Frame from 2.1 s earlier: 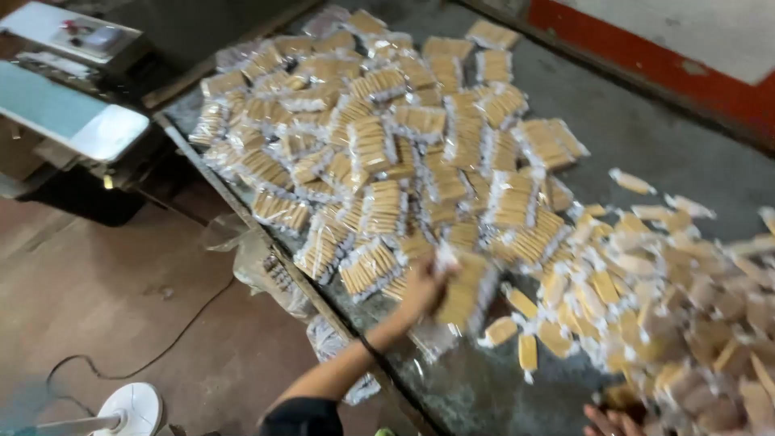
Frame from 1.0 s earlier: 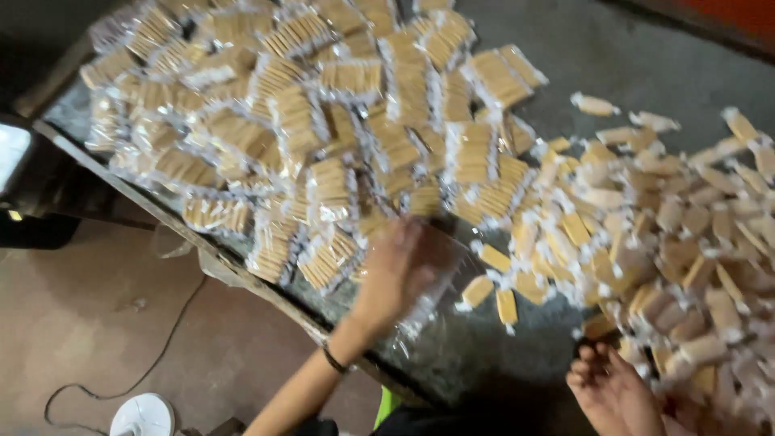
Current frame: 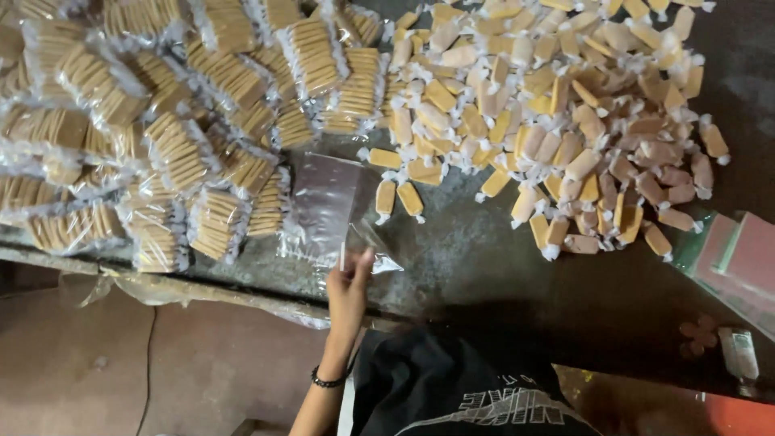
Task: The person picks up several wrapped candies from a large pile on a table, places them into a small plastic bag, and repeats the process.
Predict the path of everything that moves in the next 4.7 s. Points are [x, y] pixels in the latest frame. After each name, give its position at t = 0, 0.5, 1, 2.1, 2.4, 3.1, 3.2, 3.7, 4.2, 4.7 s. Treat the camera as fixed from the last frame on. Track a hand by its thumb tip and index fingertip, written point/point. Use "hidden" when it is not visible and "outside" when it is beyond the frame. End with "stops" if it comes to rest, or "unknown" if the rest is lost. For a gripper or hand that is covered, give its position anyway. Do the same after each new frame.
small clear plastic bag: [367, 246] [392, 241] [404, 266] [408, 255] [414, 252] [437, 277] [442, 273] [395, 244] [386, 226] [378, 234]
bunch of wrapped yellow candies: hidden hidden hidden hidden hidden hidden hidden [508, 251] [534, 232] [514, 248]
left hand: [373, 253]/[375, 266] [383, 237]/[391, 255] [383, 264]/[388, 283] [396, 255]/[404, 271] [395, 253]/[414, 268] [403, 250]/[407, 243] [400, 254]/[394, 258] [359, 217]/[366, 227] [347, 224]/[329, 236] [341, 240]/[329, 255]
right hand: [595, 347]/[588, 343] [709, 412]/[693, 395] [688, 379]/[676, 357] unknown

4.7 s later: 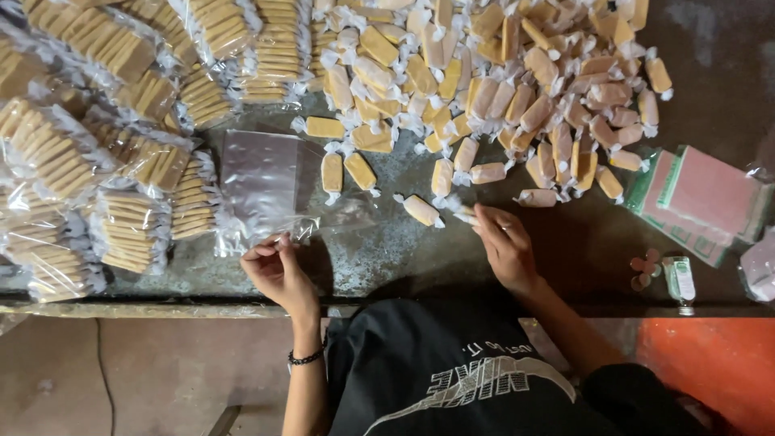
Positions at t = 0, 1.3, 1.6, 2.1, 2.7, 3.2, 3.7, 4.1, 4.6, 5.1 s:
small clear plastic bag: [325, 223] [396, 187] [408, 187] [339, 176] [394, 181] [444, 210] [473, 227] [480, 247] [466, 267] [471, 262]
bunch of wrapped yellow candies: [472, 218] [417, 237] [422, 233] [460, 218] [469, 238] [455, 225] [466, 223] [463, 232] [451, 266] [444, 248]
left hand: [282, 237]/[270, 255] [396, 199]/[401, 180] [405, 206]/[410, 187] [383, 219]/[389, 215] [437, 247]/[452, 204] [464, 253]/[481, 226] [451, 242]/[404, 209] [466, 239]/[448, 218] [438, 241]/[450, 246] [454, 266]/[452, 241]
right hand: [473, 229]/[476, 209] [408, 250]/[414, 215] [414, 247]/[419, 215] [447, 233]/[463, 215] [461, 265]/[468, 235] [466, 244]/[472, 230] [453, 234]/[473, 215] [465, 239]/[473, 217] [463, 281]/[449, 242] [452, 261]/[460, 232]

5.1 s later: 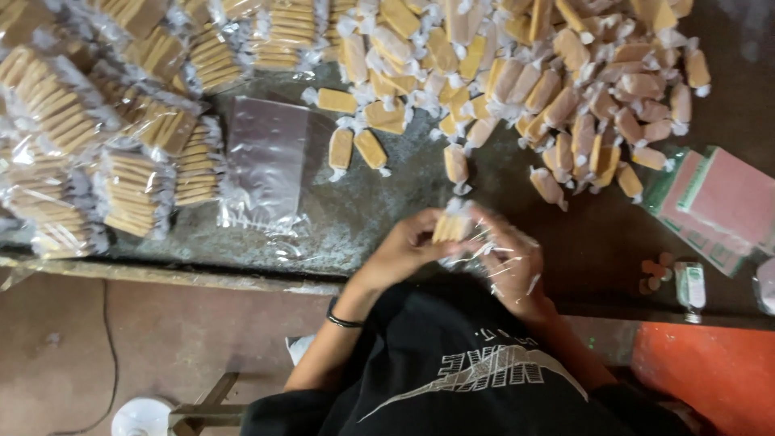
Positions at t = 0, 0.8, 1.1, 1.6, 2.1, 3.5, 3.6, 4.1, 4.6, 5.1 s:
small clear plastic bag: [478, 245] [415, 205] [387, 195] [380, 198] [379, 197] [382, 193] [385, 192] [404, 187] [412, 208] [435, 253]
bunch of wrapped yellow candies: [452, 229] [382, 216] [357, 211] [351, 216] [350, 214] [351, 216] [353, 215] [370, 212] [372, 223] [412, 242]
bunch of wrapped yellow candies: hidden [513, 186] [511, 183] [522, 187] [523, 192] [437, 216] [435, 226] [417, 247] [509, 199] [452, 256]
left hand: [460, 248]/[460, 222] [388, 220]/[397, 203] [359, 218]/[367, 197] [354, 219]/[360, 196] [351, 218]/[361, 201] [351, 215]/[362, 202] [354, 212]/[364, 199] [375, 208]/[383, 197] [377, 223]/[392, 209] [424, 254]/[430, 234]
right hand: [458, 243]/[469, 213] [517, 214]/[517, 192] [499, 197]/[512, 194] [515, 182]/[530, 180] [518, 195]/[526, 189] [443, 222]/[448, 220] [432, 237]/[443, 234] [421, 256]/[412, 235] [502, 225]/[510, 189] [460, 276]/[440, 262]

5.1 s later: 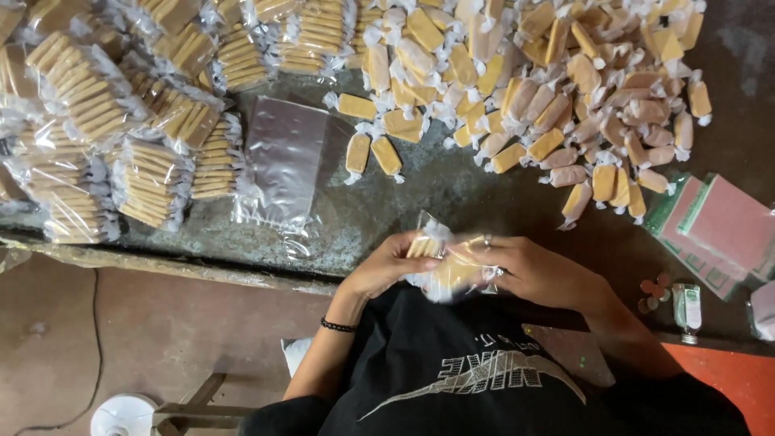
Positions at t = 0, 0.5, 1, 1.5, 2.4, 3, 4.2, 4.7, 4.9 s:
small clear plastic bag: [448, 260] [466, 231] [457, 237] [424, 245] [345, 222] [304, 213] [363, 171] [382, 184] [392, 202]
bunch of wrapped yellow candies: [425, 248] [429, 233] [421, 241] hidden hidden hidden hidden hidden hidden
bunch of wrapped yellow candies: [466, 264] [470, 233] [452, 245] hidden hidden hidden hidden hidden hidden
bunch of wrapped yellow candies: hidden hidden hidden hidden [465, 222] [467, 224] [418, 213] [486, 146] [462, 213]
left hand: [437, 261]/[443, 241] [446, 260]/[449, 224] [446, 264]/[454, 234] [395, 237]/[412, 233] [321, 220]/[351, 207] [282, 220]/[313, 198] [334, 185]/[359, 171] [353, 190]/[375, 174] [378, 205]/[388, 186]
right hand: [473, 284]/[453, 269] [487, 229]/[502, 215] [497, 304]/[474, 241] [620, 192]/[610, 193] [551, 214]/[557, 189] [481, 199]/[484, 192] [420, 235]/[412, 216] [465, 182]/[480, 142] [488, 237]/[448, 220]

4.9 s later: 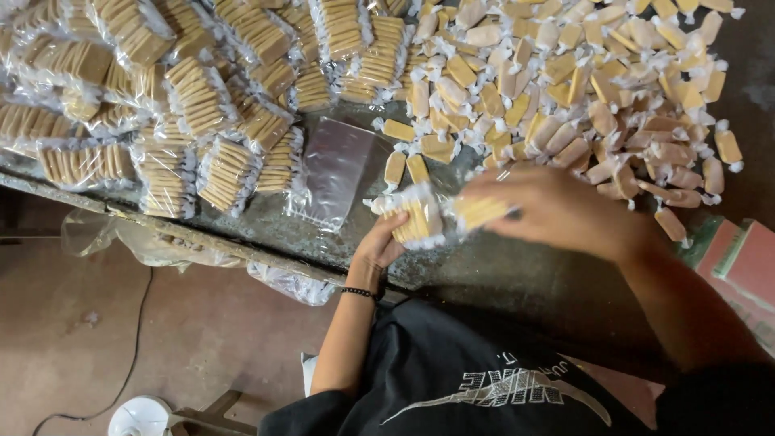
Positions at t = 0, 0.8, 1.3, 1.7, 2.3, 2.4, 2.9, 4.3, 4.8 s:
small clear plastic bag: [421, 214] [429, 229] [412, 201] [416, 218] [426, 211] [425, 212] [421, 232] [218, 10] [218, 10]
bunch of wrapped yellow candies: [481, 212] [443, 233] hidden hidden hidden hidden hidden hidden hidden
left hand: [409, 214]/[419, 201] [417, 223]/[427, 207] [372, 213]/[411, 181] [426, 211]/[420, 202] [415, 224]/[414, 218] [412, 226]/[412, 220] [418, 260]/[425, 226] [511, 430]/[555, 377] [481, 427]/[490, 420]
right hand: [500, 224]/[464, 201] [463, 219]/[433, 203] [442, 201]/[435, 189] [454, 186]/[474, 174] [456, 231]/[470, 234] [453, 231]/[466, 239] [463, 224]/[453, 225] [479, 211]/[469, 209] [456, 212]/[448, 211]

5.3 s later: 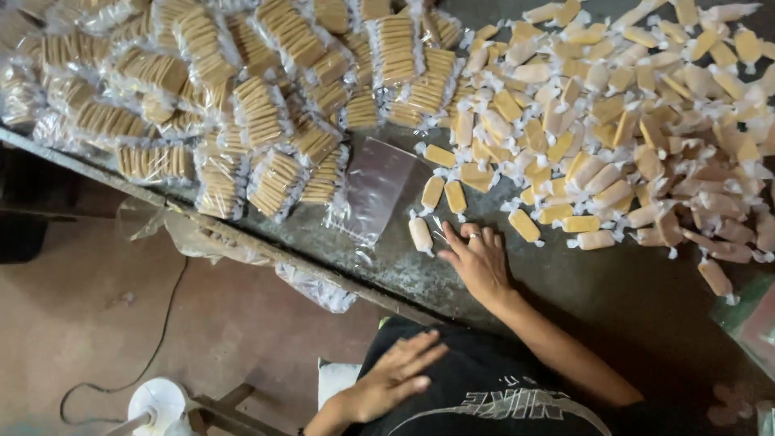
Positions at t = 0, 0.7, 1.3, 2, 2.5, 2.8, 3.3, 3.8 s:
small clear plastic bag: [434, 228] [505, 217] [415, 245] [367, 217] [368, 223] [375, 232] [396, 252] [373, 197]
bunch of wrapped yellow candies: hidden hidden [440, 191] [510, 253] [476, 235] [491, 238] [533, 234] [507, 238]
left hand: [427, 379]/[444, 346] [403, 376]/[405, 351] [408, 256]/[389, 246] [333, 231]/[329, 232] [341, 244]/[324, 222] [337, 239]/[319, 234] [351, 238]/[351, 232] [363, 224]/[358, 209]
right hand: [447, 248]/[445, 220] [505, 226]/[508, 220] [430, 212]/[428, 198] [502, 265]/[509, 237] [471, 245]/[468, 230] [488, 245]/[495, 233] [524, 238]/[533, 223] [504, 253]/[518, 219]

